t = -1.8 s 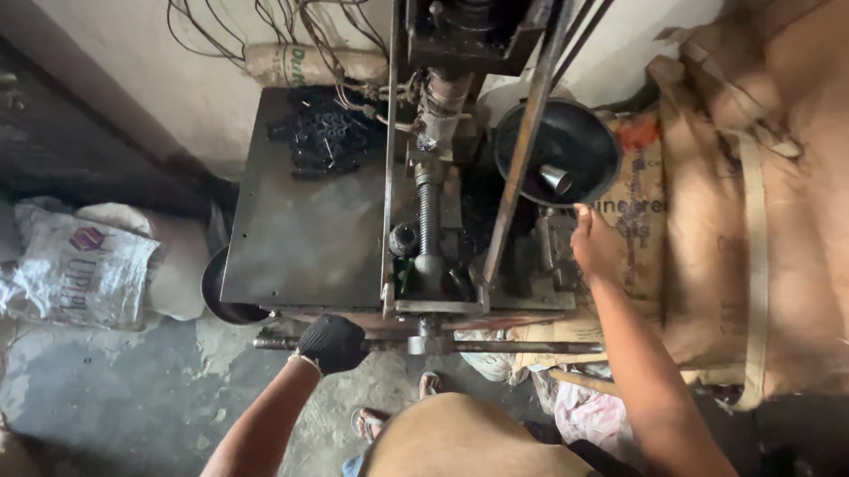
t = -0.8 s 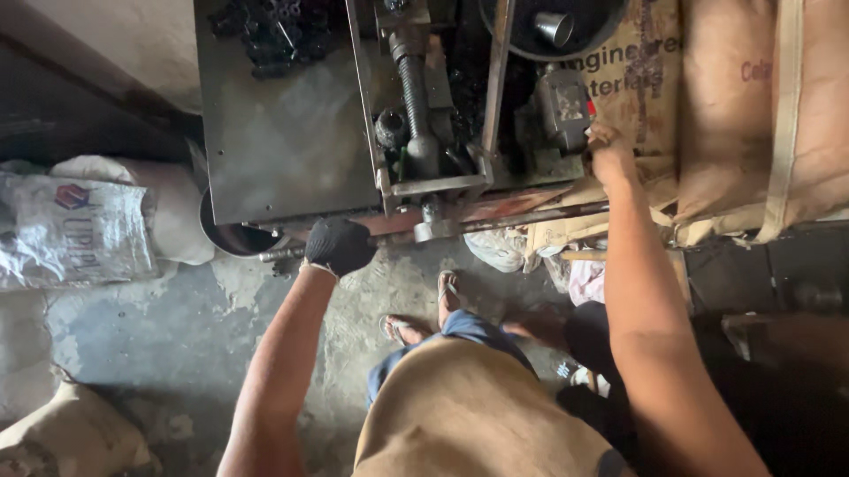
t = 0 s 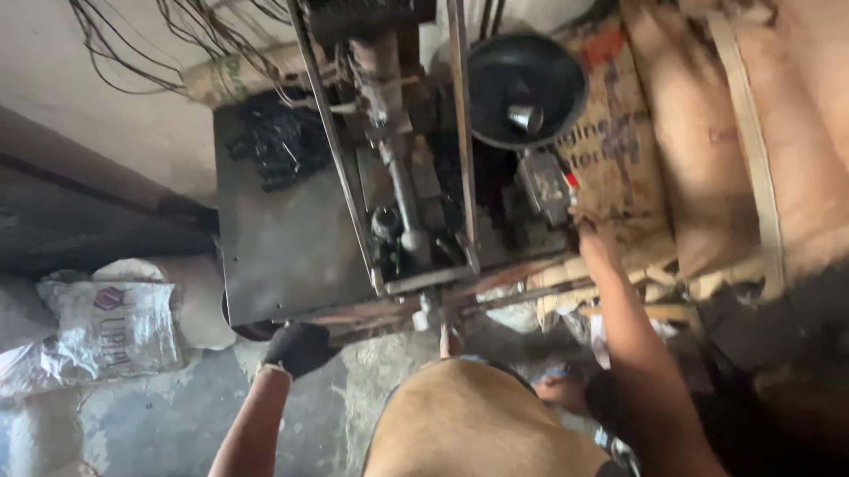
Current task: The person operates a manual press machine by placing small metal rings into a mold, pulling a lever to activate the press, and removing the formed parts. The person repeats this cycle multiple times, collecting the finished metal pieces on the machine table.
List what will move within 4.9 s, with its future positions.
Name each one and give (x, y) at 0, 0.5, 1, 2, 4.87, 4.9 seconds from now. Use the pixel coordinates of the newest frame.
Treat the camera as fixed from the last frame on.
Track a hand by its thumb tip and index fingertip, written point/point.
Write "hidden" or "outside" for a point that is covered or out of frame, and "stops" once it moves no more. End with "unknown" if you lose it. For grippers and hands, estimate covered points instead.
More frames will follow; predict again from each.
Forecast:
small steel cup: (525, 118) (525, 118) (525, 118) (548, 111) hidden hidden
right hand: (580, 220)/(573, 212) (587, 226)/(578, 218) (593, 222)/(590, 213) (544, 113)/(554, 101) unknown

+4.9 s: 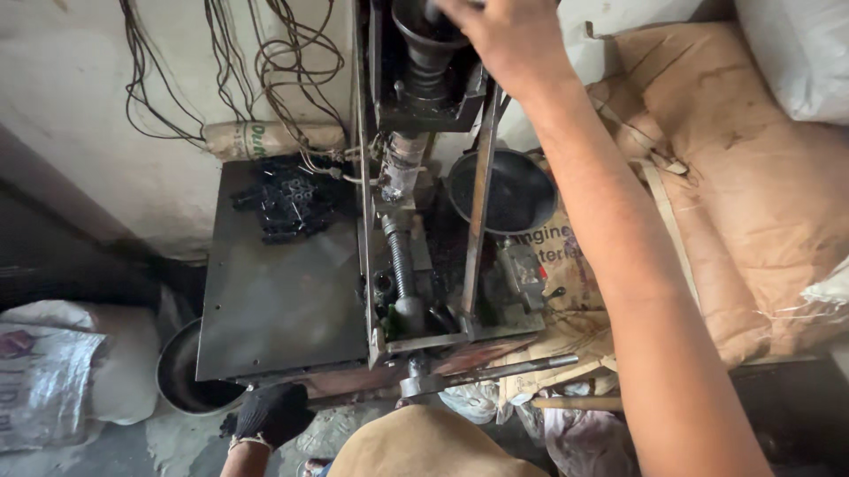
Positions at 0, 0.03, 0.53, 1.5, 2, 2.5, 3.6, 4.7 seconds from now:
long steel clamp screw handle: (419, 386) (418, 386) (424, 389) (425, 381) (423, 377) (420, 379) (447, 381) (422, 395)
control lever with black knob: (557, 293) (557, 293) hidden hidden hidden hidden (539, 256) (543, 260)
left hand: (308, 413)/(298, 407) (307, 413)/(298, 408) (312, 413)/(301, 408) (316, 412)/(304, 408) (317, 409)/(305, 403) (316, 407)/(304, 401) (441, 69)/(376, 2) (307, 428)/(298, 426)

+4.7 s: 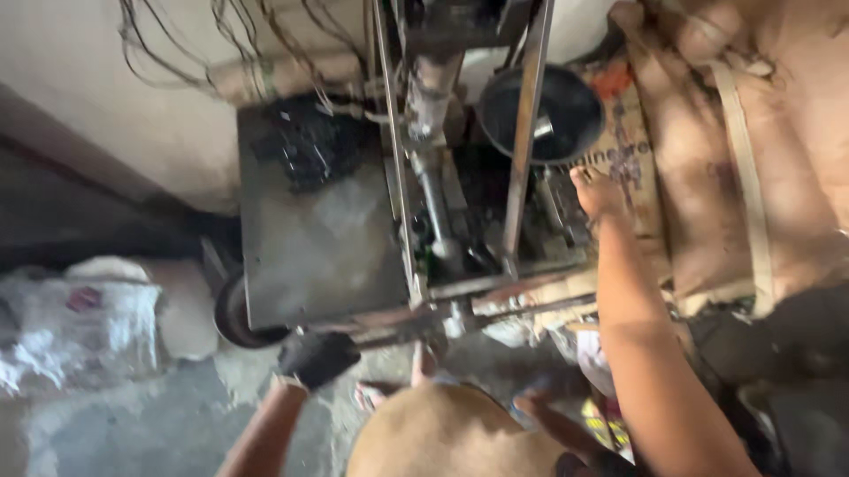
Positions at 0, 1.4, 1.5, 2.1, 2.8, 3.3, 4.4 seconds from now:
long steel clamp screw handle: (456, 322) (481, 327) (481, 325) (483, 331) (474, 327) (457, 332) (444, 323)
control lever with black knob: (582, 179) hidden hidden (604, 221) stops
left hand: (350, 356)/(342, 354) (364, 364)/(352, 359) (363, 364)/(351, 360) (360, 241)/(366, 227) (360, 361)/(351, 358) (381, 355)/(379, 348) (298, 308)/(303, 296)
right hand: (575, 174)/(582, 177) (512, 103)/(516, 100) (540, 89)/(544, 88) (628, 260)/(634, 255) (638, 255)/(634, 272) (667, 280)/(637, 307) (615, 268)/(615, 270)

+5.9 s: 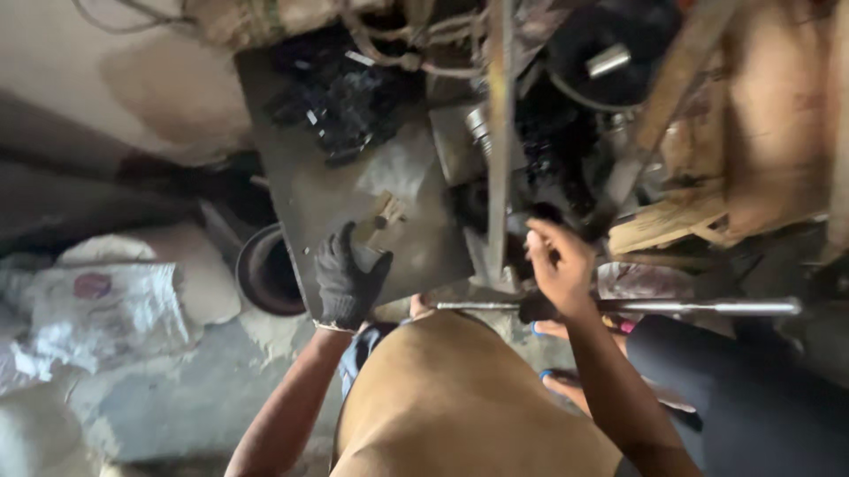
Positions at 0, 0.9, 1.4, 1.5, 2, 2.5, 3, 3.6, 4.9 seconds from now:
grooved metal mold top half: (379, 219) (404, 244) (401, 246) (375, 245) (342, 259) (342, 254) (349, 260) (349, 259) (434, 136)
metal mold base with round cavities: (391, 219) (416, 253) (411, 248) (390, 235) (390, 235) (390, 235) (390, 235) (392, 241) (445, 144)
molded cluster of black rings: hidden hidden hidden (393, 235) (371, 239) (369, 213) hidden hidden hidden
left hand: (389, 253)/(353, 219) (425, 270)/(414, 203) (407, 272)/(400, 210) (390, 275)/(366, 212) (361, 288)/(324, 224) (370, 292)/(303, 234) (367, 302)/(335, 247) (363, 294)/(320, 240) (444, 154)/(412, 136)
right hand: (533, 236)/(535, 222) (537, 228)/(541, 224) (535, 237)/(537, 229) (508, 259)/(507, 250) (363, 251)/(369, 244) (406, 211)/(399, 207) (390, 113)/(389, 96) (420, 256)/(387, 215) (541, 227)/(550, 214)

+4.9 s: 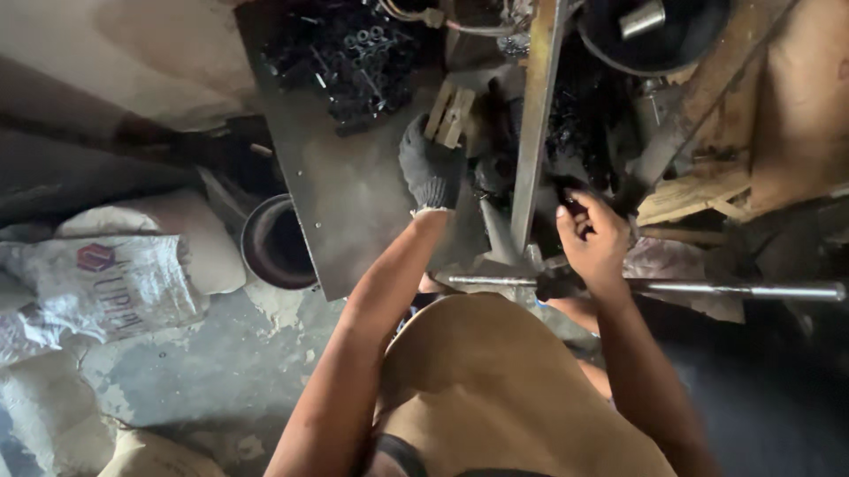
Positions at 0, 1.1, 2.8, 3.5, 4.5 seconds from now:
left hand: (460, 133)/(426, 115) (482, 85)/(469, 83) (406, 283)/(411, 265) (470, 317)/(456, 311) (474, 305)/(461, 298)
right hand: (561, 208)/(571, 194) (562, 210)/(569, 212) (694, 275)/(677, 254) (775, 224)/(789, 216) (695, 209)/(677, 205)

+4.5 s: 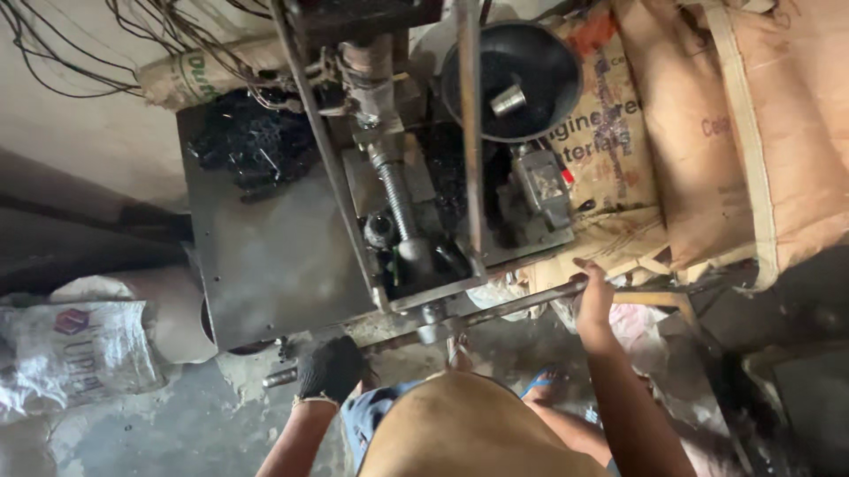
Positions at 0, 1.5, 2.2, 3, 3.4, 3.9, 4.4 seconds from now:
control lever with black knob: (585, 207) (548, 161) (551, 165) (554, 158) (556, 158) stops
left hand: (361, 357)/(352, 350) (380, 361)/(364, 364) stops
right hand: (592, 265)/(578, 262) (544, 159)/(545, 150) (545, 161)/(545, 150) (549, 155)/(549, 144) (549, 155)/(550, 145) (549, 154)/(548, 145) (556, 156)/(555, 147)

